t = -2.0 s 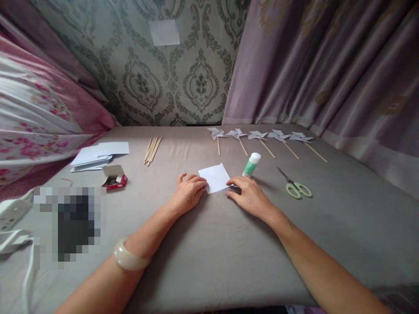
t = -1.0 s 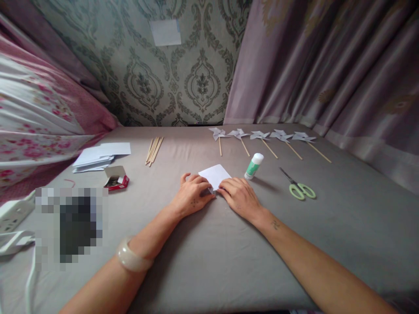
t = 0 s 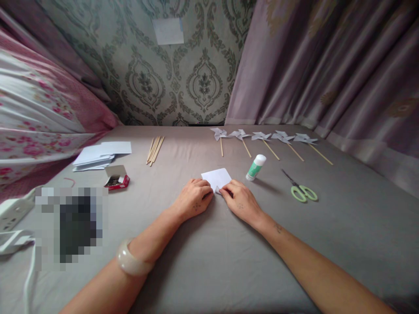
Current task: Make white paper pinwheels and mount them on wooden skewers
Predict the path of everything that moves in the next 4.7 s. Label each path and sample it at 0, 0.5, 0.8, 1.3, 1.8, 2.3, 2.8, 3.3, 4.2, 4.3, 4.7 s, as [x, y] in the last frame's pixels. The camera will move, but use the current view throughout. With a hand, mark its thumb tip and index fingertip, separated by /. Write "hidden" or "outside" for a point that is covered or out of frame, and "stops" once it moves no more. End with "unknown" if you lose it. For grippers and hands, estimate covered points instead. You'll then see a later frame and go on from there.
left hand: [212, 194]/[213, 197] [213, 193]/[215, 193] [214, 193]/[217, 190] [216, 193]/[218, 190] [216, 193]/[218, 190] [216, 193]/[217, 192] [216, 193]/[217, 192] [217, 193]/[217, 192] [217, 196]/[214, 194] [217, 197]/[213, 194] [208, 191]/[208, 191]
right hand: [221, 190]/[221, 195] [222, 186]/[223, 189] [221, 183]/[223, 187] [222, 183]/[224, 187] [222, 183]/[223, 187] [221, 183]/[224, 187] [221, 184]/[218, 183] [221, 184]/[216, 184] [227, 182]/[217, 180] [230, 179]/[220, 177] [236, 179]/[230, 177]

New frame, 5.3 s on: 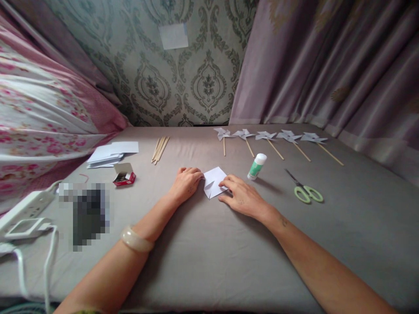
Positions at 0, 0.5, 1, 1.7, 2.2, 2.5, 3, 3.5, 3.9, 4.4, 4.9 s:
green and white glue stick: [257, 167] [257, 167] [255, 166] [218, 173] [210, 174] [209, 172] [214, 172] [255, 159] [263, 168] [256, 167] [255, 168]
left hand: [201, 178]/[205, 180] [202, 187]/[210, 186] [204, 187]/[211, 188] [204, 187]/[211, 188] [204, 189]/[210, 190] [204, 188]/[211, 189] [204, 187]/[210, 189] [203, 185]/[210, 186] [200, 183]/[208, 184] [207, 199]/[214, 194] [210, 198]/[212, 198]
right hand: [221, 197]/[219, 187] [238, 191]/[245, 196] [248, 176]/[250, 170] [228, 171]/[218, 172] [218, 169]/[212, 174] [217, 167]/[211, 171] [211, 165]/[221, 164] [258, 161]/[252, 167] [251, 175]/[255, 174] [247, 176]/[253, 177] [233, 190]/[235, 189]

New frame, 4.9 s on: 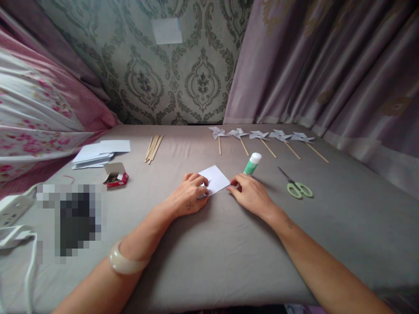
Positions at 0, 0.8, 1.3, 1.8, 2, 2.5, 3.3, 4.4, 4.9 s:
left hand: [208, 197]/[209, 197] [206, 186]/[207, 185] [206, 187]/[208, 188] [206, 187]/[209, 189] [206, 187]/[209, 189] [206, 187]/[208, 189] [207, 184]/[211, 182] [210, 187]/[213, 187] [209, 187]/[213, 188]
right hand: [230, 188]/[232, 188] [212, 194]/[210, 196] [215, 186]/[213, 188] [215, 184]/[216, 188] [215, 183]/[216, 188] [217, 181]/[217, 184] [214, 183]/[218, 187] [219, 173]/[220, 175] [226, 179]/[217, 177]

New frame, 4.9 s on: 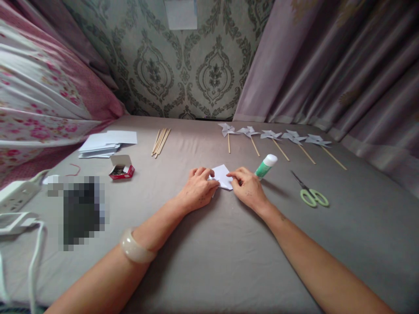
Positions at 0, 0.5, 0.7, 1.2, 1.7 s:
left hand: [218, 187]/[221, 187] [217, 187]/[221, 187] [218, 187]/[221, 187] [221, 189]/[220, 188] [203, 163]/[206, 169]
right hand: [235, 179]/[226, 177] [230, 182]/[220, 181] [229, 183]/[220, 181] stops

